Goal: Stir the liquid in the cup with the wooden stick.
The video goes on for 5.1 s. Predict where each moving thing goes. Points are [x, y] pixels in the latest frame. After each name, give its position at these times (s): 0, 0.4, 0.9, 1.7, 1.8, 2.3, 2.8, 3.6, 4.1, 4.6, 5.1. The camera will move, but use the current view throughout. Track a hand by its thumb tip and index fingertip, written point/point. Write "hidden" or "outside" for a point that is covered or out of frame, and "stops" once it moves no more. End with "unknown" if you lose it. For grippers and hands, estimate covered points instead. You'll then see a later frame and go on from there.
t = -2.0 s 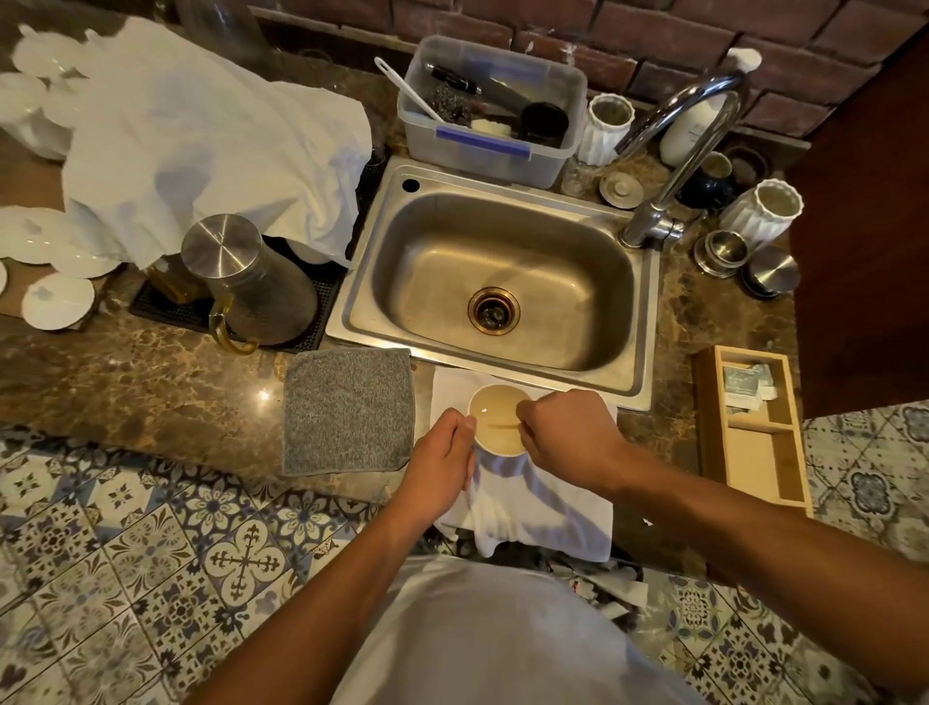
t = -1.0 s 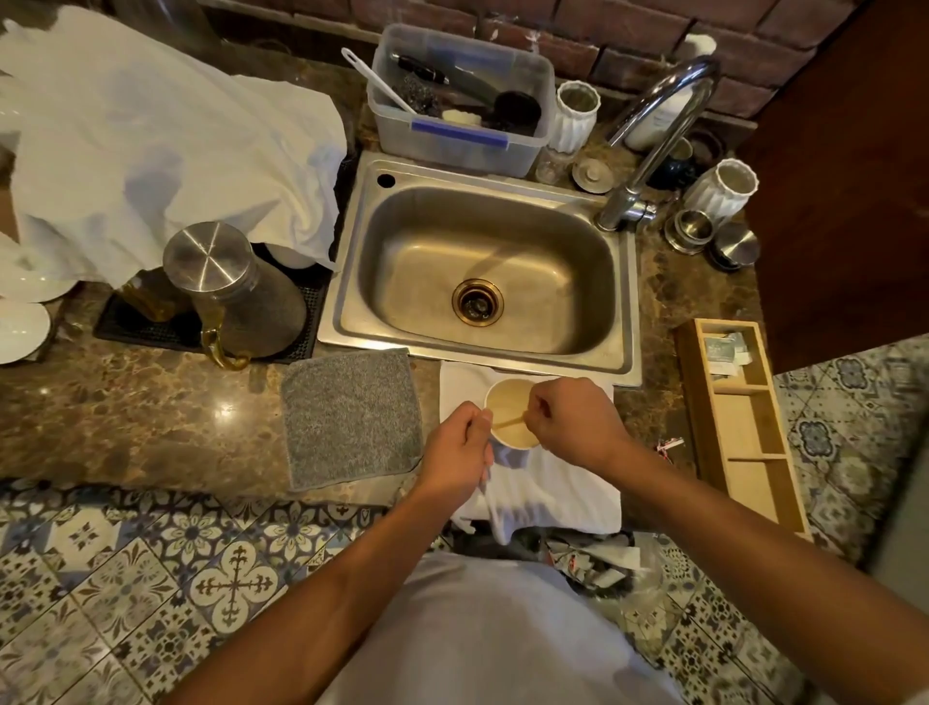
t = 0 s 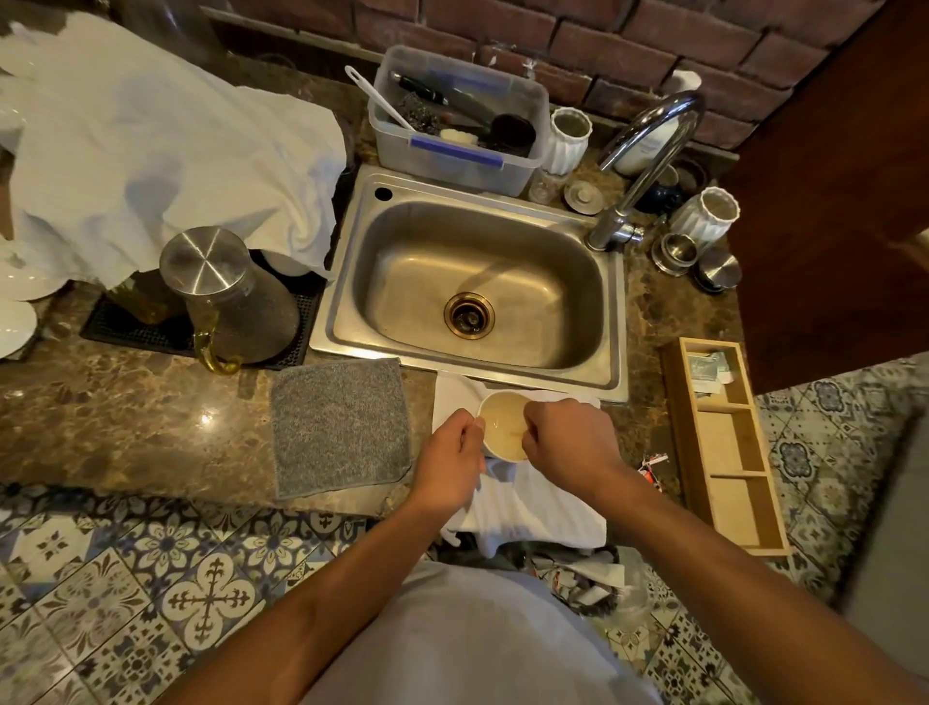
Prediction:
wooden stir stick: [518, 433] [503, 419] [499, 421] [513, 425] [511, 438] [509, 429] [507, 419] [520, 431] [512, 437] [504, 444] [503, 439]

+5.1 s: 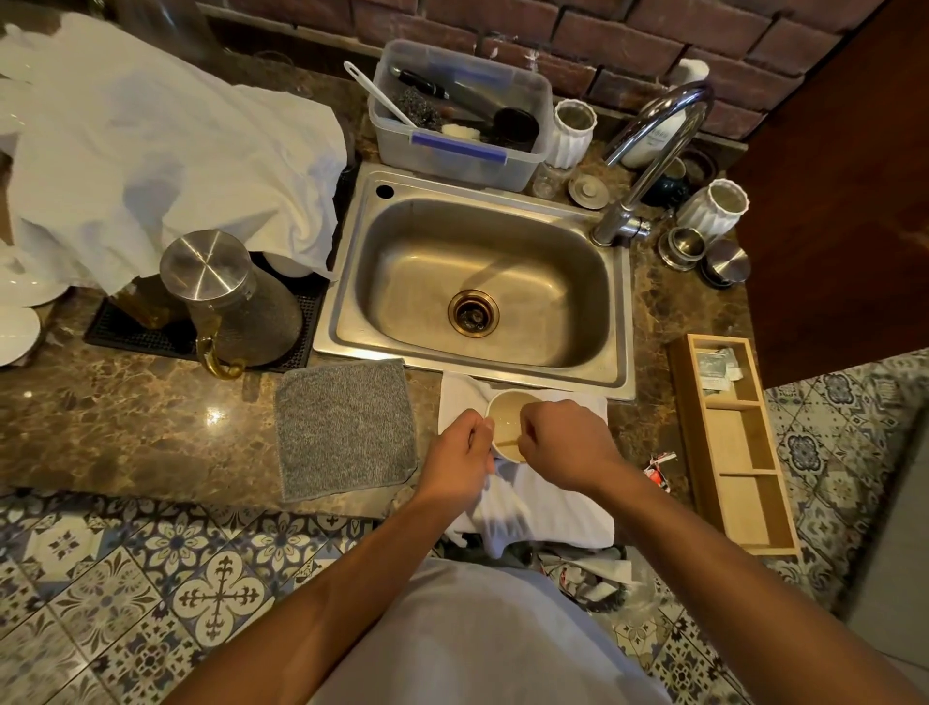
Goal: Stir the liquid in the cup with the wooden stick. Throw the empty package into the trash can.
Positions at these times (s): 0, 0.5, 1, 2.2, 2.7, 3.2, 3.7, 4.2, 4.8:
wooden stir stick: [509, 442] [520, 442] [512, 438] [599, 456] [581, 460] [594, 491] stops
left hand: [486, 419]/[488, 447] [487, 420]/[487, 448] [487, 418]/[486, 446] [483, 424]/[487, 452] [484, 424]/[488, 449] [545, 408]/[526, 409] [688, 442]/[681, 428] [677, 460]/[663, 438] [669, 452]/[657, 444]
right hand: [521, 426]/[527, 429] [527, 430]/[531, 435] [535, 422]/[540, 435] [620, 501]/[608, 511] [592, 498]/[592, 529] [626, 491]/[620, 509] [655, 488]/[674, 481] [662, 501]/[678, 482] [658, 499]/[666, 505]

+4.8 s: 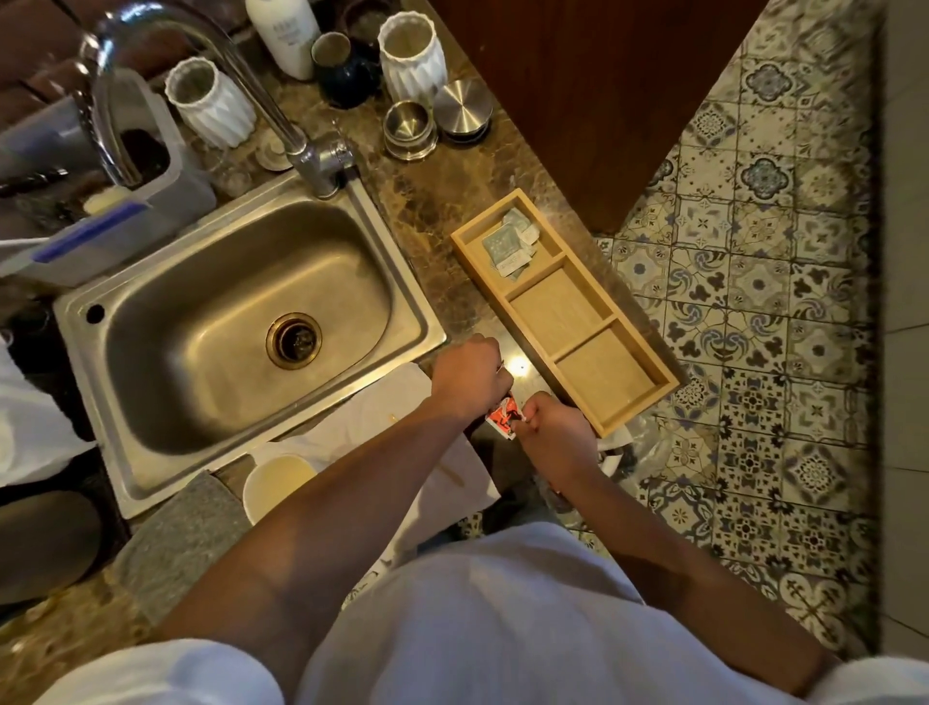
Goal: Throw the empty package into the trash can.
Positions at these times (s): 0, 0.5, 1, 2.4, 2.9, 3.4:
empty red sachet: [505, 417] [507, 402] [519, 415] [746, 618] [661, 546] [593, 504]
torn-off sachet strip: hidden hidden [427, 370] [677, 566] [596, 498] [573, 479]
left hand: [503, 370]/[492, 366] [477, 342]/[476, 346] [447, 368]/[454, 375] [671, 575]/[668, 588] [590, 504]/[587, 515] [570, 487]/[568, 499]
right hand: [518, 422]/[527, 424] [520, 407]/[528, 420] [529, 423]/[536, 455] [735, 614]/[742, 653] [651, 552]/[645, 572] [588, 506]/[581, 518]

